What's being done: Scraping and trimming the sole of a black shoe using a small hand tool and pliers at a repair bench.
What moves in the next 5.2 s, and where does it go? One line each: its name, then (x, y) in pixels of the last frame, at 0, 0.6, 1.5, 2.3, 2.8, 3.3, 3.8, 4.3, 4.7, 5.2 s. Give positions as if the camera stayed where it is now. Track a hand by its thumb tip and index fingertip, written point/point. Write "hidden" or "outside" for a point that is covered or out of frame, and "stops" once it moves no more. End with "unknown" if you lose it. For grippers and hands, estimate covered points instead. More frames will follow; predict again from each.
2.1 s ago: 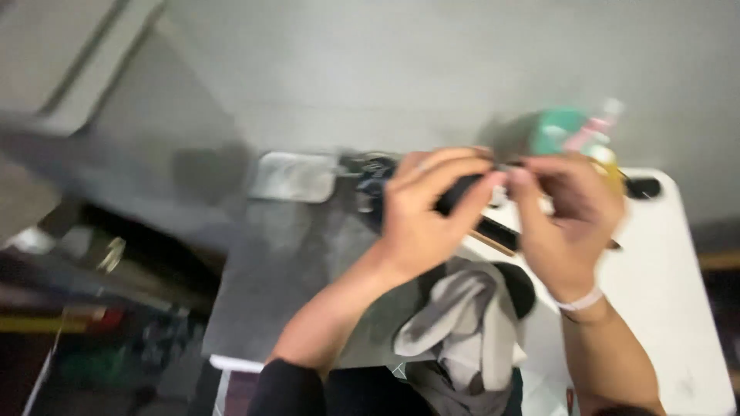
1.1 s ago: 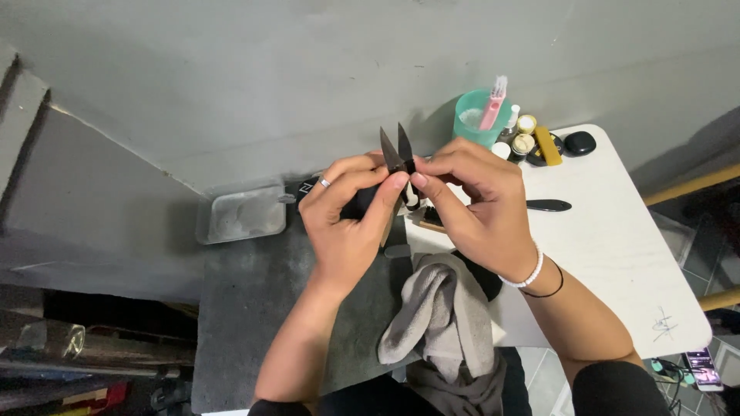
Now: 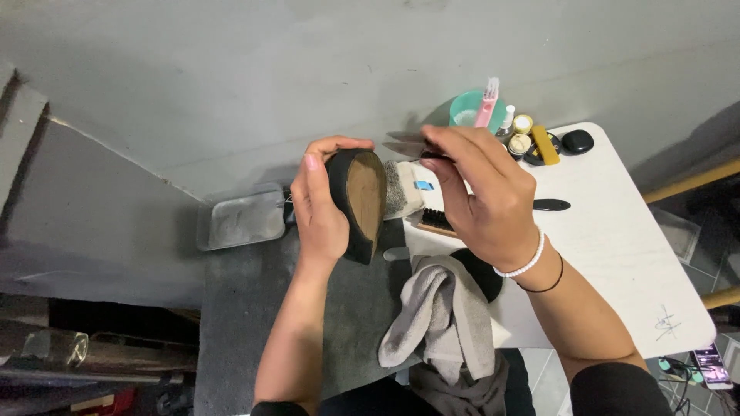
black shoe with brown sole: (356, 201) (355, 202) (367, 201) (373, 201) (368, 200) (359, 196) (343, 192) (351, 196) (352, 196) (328, 194)
small black thread snips: (425, 149) (417, 171) (411, 195) (417, 191) (407, 201) (388, 211) (375, 223) (387, 195) (384, 198) (351, 214)
left hand: (309, 155)/(358, 148) (323, 153)/(365, 151) (341, 159)/(374, 154) (348, 166)/(380, 156) (341, 166)/(374, 153) (327, 157)/(362, 150) (306, 144)/(342, 142) (318, 148)/(353, 145) (318, 152)/(355, 145) (286, 141)/(325, 140)
right hand: (434, 150)/(430, 132) (426, 178)/(422, 148) (423, 202)/(410, 179) (428, 196)/(419, 177) (418, 213)/(411, 191) (411, 222)/(394, 204) (409, 222)/(382, 215) (399, 204)/(392, 181) (397, 204)/(389, 189) (386, 215)/(359, 207)

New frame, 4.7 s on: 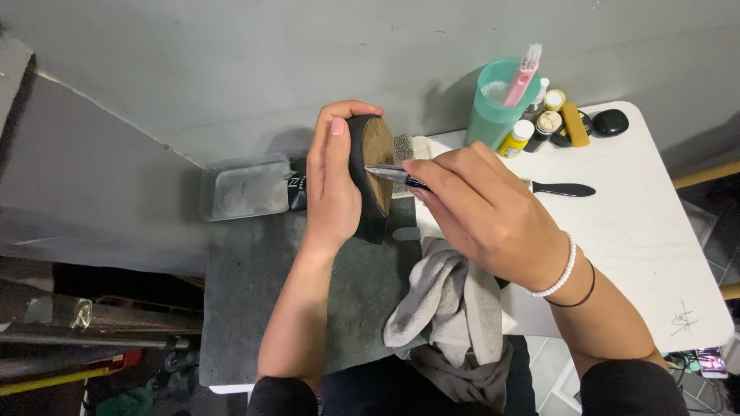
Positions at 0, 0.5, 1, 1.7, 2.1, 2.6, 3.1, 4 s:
black shoe with brown sole: (369, 173) (342, 169) (340, 168) (350, 170) (345, 168) (341, 168) (337, 167) (335, 165)
small black thread snips: (406, 177) (367, 193) (371, 200) (388, 185) (375, 185) (369, 186) (366, 195) (363, 190)
left hand: (334, 122)/(374, 115) (298, 107)/(341, 109) (294, 106)/(339, 106) (312, 111)/(352, 110) (303, 107)/(344, 106) (299, 108)/(339, 107) (289, 107)/(329, 104) (284, 104)/(326, 102)
right hand: (419, 185)/(412, 167) (405, 195)/(376, 185) (407, 198)/(380, 192) (411, 188)/(393, 172) (399, 189)/(382, 173) (397, 192)/(376, 178) (404, 198)/(375, 191) (391, 189)/(374, 182)

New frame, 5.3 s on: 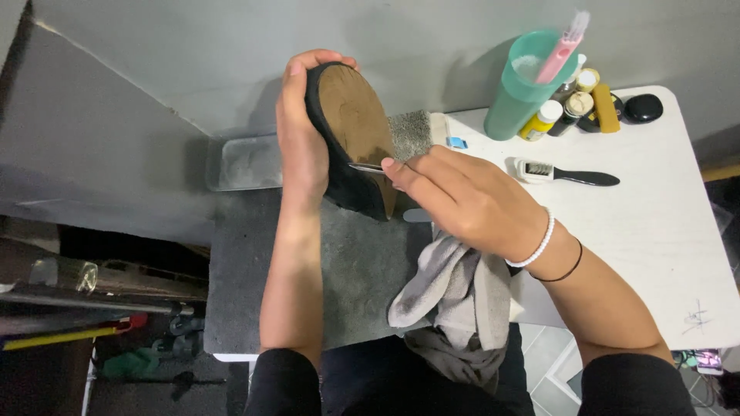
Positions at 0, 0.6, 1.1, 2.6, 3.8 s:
black shoe with brown sole: (349, 136) (347, 135) (350, 133) (344, 134) (391, 145)
small black thread snips: (379, 170) (376, 168) (381, 176) (386, 177) (557, 165)
left hand: (296, 67)/(339, 66) (296, 64)/(337, 61) (295, 64)/(339, 63) (288, 62)/(330, 60) (394, 135)/(378, 94)
right hand: (411, 170)/(390, 162) (408, 173)/(389, 169) (429, 192)/(395, 185) (442, 193)/(402, 179) (611, 181)/(589, 146)

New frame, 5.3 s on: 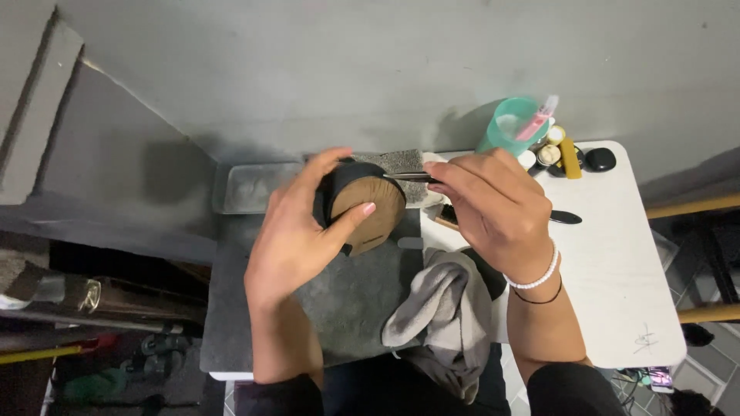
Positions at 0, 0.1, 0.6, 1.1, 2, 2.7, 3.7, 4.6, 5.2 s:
black shoe with brown sole: (361, 208) (359, 203) (352, 209) (348, 212) (327, 218) (324, 212) (335, 216) (344, 219) (346, 218)
small black thread snips: (421, 177) (416, 175) (368, 180) (365, 182) (354, 195) (376, 202) (389, 213) (357, 194) (380, 192)
left hand: (369, 205)/(353, 154) (365, 197)/(349, 151) (354, 198)/(340, 153) (351, 203)/(337, 160) (320, 213)/(303, 171) (311, 206)/(295, 169) (326, 214)/(308, 174) (343, 212)/(328, 170) (347, 209)/(330, 167)
right hand: (437, 174)/(432, 168) (434, 173)/(429, 168) (399, 183)/(383, 175) (394, 190)/(384, 180) (388, 199)/(367, 192) (404, 212)/(383, 201) (416, 214)/(400, 212) (385, 207)/(373, 194) (415, 198)/(391, 191)

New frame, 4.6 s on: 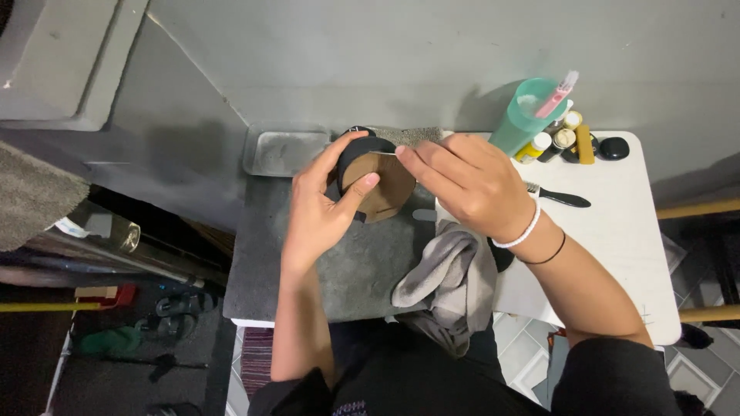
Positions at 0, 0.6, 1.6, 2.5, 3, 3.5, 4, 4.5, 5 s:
black shoe with brown sole: (375, 179) (376, 178) (367, 180) (357, 176) (368, 181) (370, 177) (357, 172) (351, 171) (342, 177)
small black thread snips: (391, 154) (411, 155) (386, 154) (411, 158) (378, 151) (403, 148) (414, 173) (440, 199) (426, 200)
left hand: (375, 172)/(364, 131) (379, 169)/(366, 129) (367, 174)/(357, 135) (352, 166)/(337, 130) (367, 171)/(355, 131) (371, 170)/(359, 131) (350, 165)/(334, 127) (380, 169)/(305, 143) (405, 197)/(316, 195)
right hand: (416, 168)/(405, 156) (443, 162)/(421, 155) (420, 164)/(398, 154) (431, 159)/(418, 154) (402, 148)/(395, 152) (434, 152)/(412, 145) (433, 179)/(420, 172) (441, 201)/(438, 187) (428, 208)/(424, 194)

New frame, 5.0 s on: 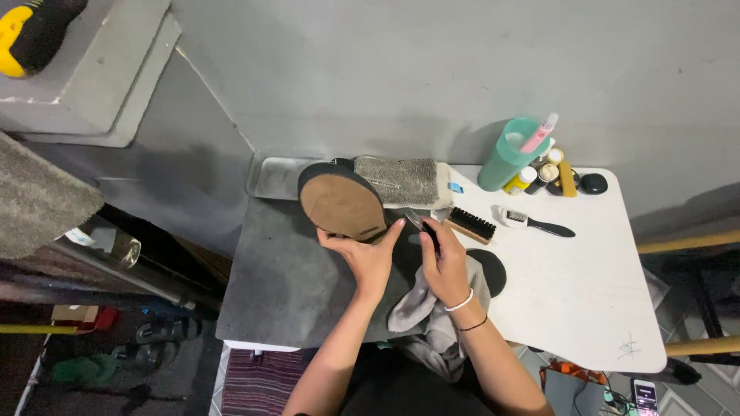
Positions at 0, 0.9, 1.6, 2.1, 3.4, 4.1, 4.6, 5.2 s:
black shoe with brown sole: (343, 202) (368, 204) (359, 222) (375, 235) (396, 229) (403, 209) (396, 232) (397, 229)
small black thread snips: (423, 226) (438, 229) (443, 235) (439, 245) (435, 267) stops
left hand: (403, 223)/(318, 219) (404, 244)/(342, 209) (388, 244)/(335, 212) (370, 258)/(347, 230) (368, 315)/(414, 377) (468, 284)/(433, 273) (381, 282)/(377, 257) (383, 275)/(380, 251)
right hand: (425, 234)/(422, 221) (442, 233)/(435, 218) (436, 236)/(439, 225) (400, 269)/(427, 250) (418, 268)/(434, 263) (412, 285)/(432, 271) (414, 268)/(428, 264) (413, 270)/(428, 266)

